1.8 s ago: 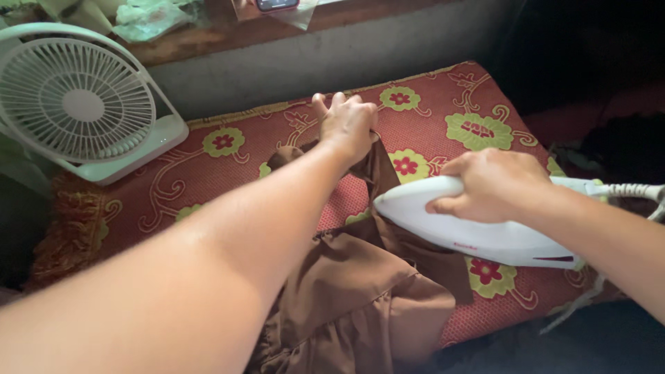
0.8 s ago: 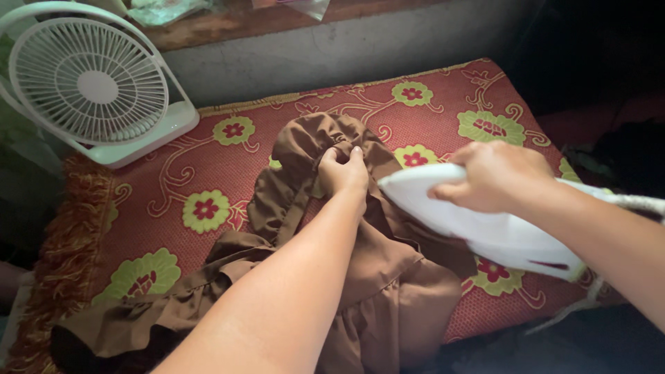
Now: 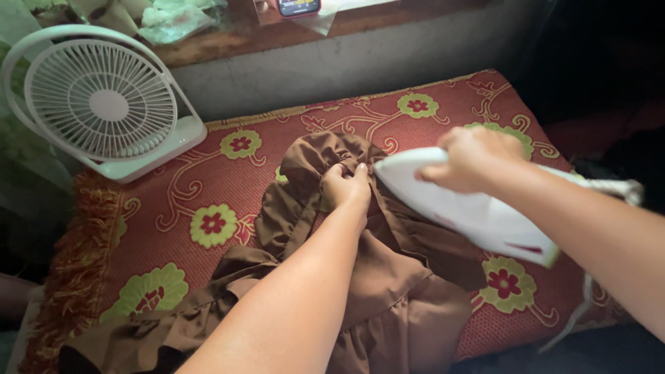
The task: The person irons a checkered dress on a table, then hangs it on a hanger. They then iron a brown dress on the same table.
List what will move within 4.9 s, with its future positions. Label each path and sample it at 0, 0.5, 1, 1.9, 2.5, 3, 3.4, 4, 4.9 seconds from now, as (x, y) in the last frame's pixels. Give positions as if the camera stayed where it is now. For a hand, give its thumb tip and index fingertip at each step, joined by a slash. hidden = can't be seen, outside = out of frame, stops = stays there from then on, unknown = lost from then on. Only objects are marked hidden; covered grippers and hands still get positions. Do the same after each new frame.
white clothes iron: (473, 206) (486, 177) (495, 151) (484, 159) (437, 168) (471, 178) (470, 194) (457, 206) (416, 177)
brown ruffled dress: (353, 275) (348, 279) (353, 281) (350, 294) (348, 297) (344, 293) (328, 292) (346, 285) (347, 280)
left hand: (364, 166)/(359, 171) (360, 167)/(355, 166) (369, 181)/(370, 186) (355, 196)/(350, 203) (335, 199)/(333, 206) (345, 197)/(341, 204) (326, 187)/(314, 193) (322, 137)/(312, 133) (328, 142)/(314, 140)
right hand: (418, 181)/(442, 153) (438, 145)/(464, 130) (411, 186)/(425, 179) (437, 129)/(472, 106) (391, 181)/(402, 136) (432, 192)/(440, 148) (426, 205)/(434, 155) (390, 183)/(420, 162) (359, 138)/(396, 129)

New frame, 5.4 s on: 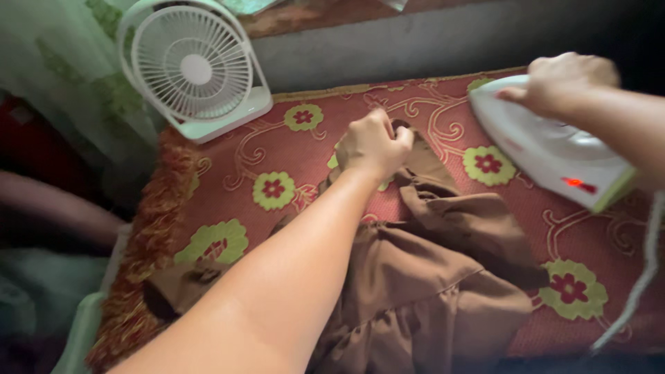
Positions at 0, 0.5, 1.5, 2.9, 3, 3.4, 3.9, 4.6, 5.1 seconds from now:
white clothes iron: (551, 143) (629, 169) stops
brown ruffled dress: (384, 270) (413, 263) (360, 303) outside outside outside outside outside (392, 278)
left hand: (400, 136)/(385, 133) (439, 121)/(442, 131) (264, 269)/(262, 270) unknown
right hand: (498, 98)/(542, 86) (489, 170)/(500, 188) (323, 231)/(322, 223) outside outside unknown

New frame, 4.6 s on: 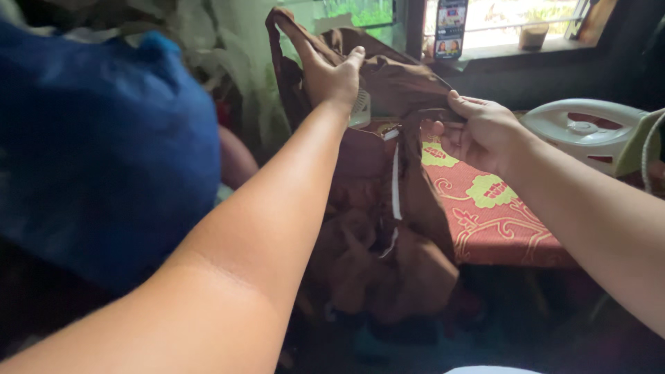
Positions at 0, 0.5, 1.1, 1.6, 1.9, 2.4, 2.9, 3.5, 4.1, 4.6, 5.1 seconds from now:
white clothes iron: (584, 135) (584, 135) (584, 135) (563, 145) (561, 144) (548, 168) (536, 168) (500, 133) (531, 156) (505, 129) (498, 130)
brown ruffled dress: (374, 197) (426, 207) (433, 216) (399, 205) (409, 198) (431, 229) (436, 248) (432, 240) (435, 248) (436, 239) (432, 237)
left hand: (361, 51)/(278, 17) (455, 103)/(410, 82) (450, 150)/(420, 141) (475, 171)/(457, 156) (485, 169)/(483, 160) (462, 163)/(442, 168) (446, 138)/(453, 135) (448, 142)/(440, 150) (454, 128)/(446, 136) (453, 129)/(444, 136) (449, 138)/(437, 144)
right hand: (455, 96)/(444, 102) (510, 142)/(500, 149) (504, 175)/(508, 177) (545, 136)/(573, 119) (540, 137)/(560, 126) (528, 171)/(539, 161) (516, 176)/(524, 163) (480, 141)/(492, 132) (510, 165)/(519, 156) (484, 141)/(491, 128) (479, 141)/(488, 134)

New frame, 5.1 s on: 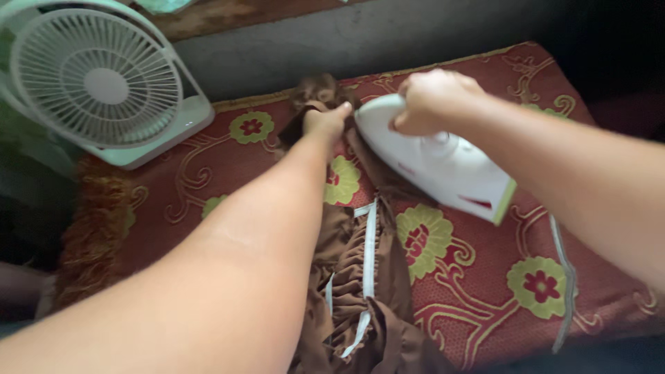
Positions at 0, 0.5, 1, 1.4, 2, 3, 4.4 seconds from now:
white clothes iron: (436, 156) (432, 172) (453, 197) (418, 149) (504, 267) (481, 237) (573, 171)
brown ruffled dress: (351, 260) (332, 262) (335, 262) (346, 261) (334, 270) (347, 277) (293, 296)
left hand: (347, 105)/(332, 111) (346, 148)/(332, 116) (346, 156)/(311, 106) (352, 156)/(315, 99) (369, 169)/(343, 154) (392, 196)/(371, 181) (409, 180)/(383, 188)
right hand: (395, 133)/(406, 109) (389, 143)/(401, 110) (407, 164)/(415, 135) (379, 124)/(391, 95) (447, 226)/(460, 190) (436, 197)/(454, 173) (506, 144)/(502, 111)

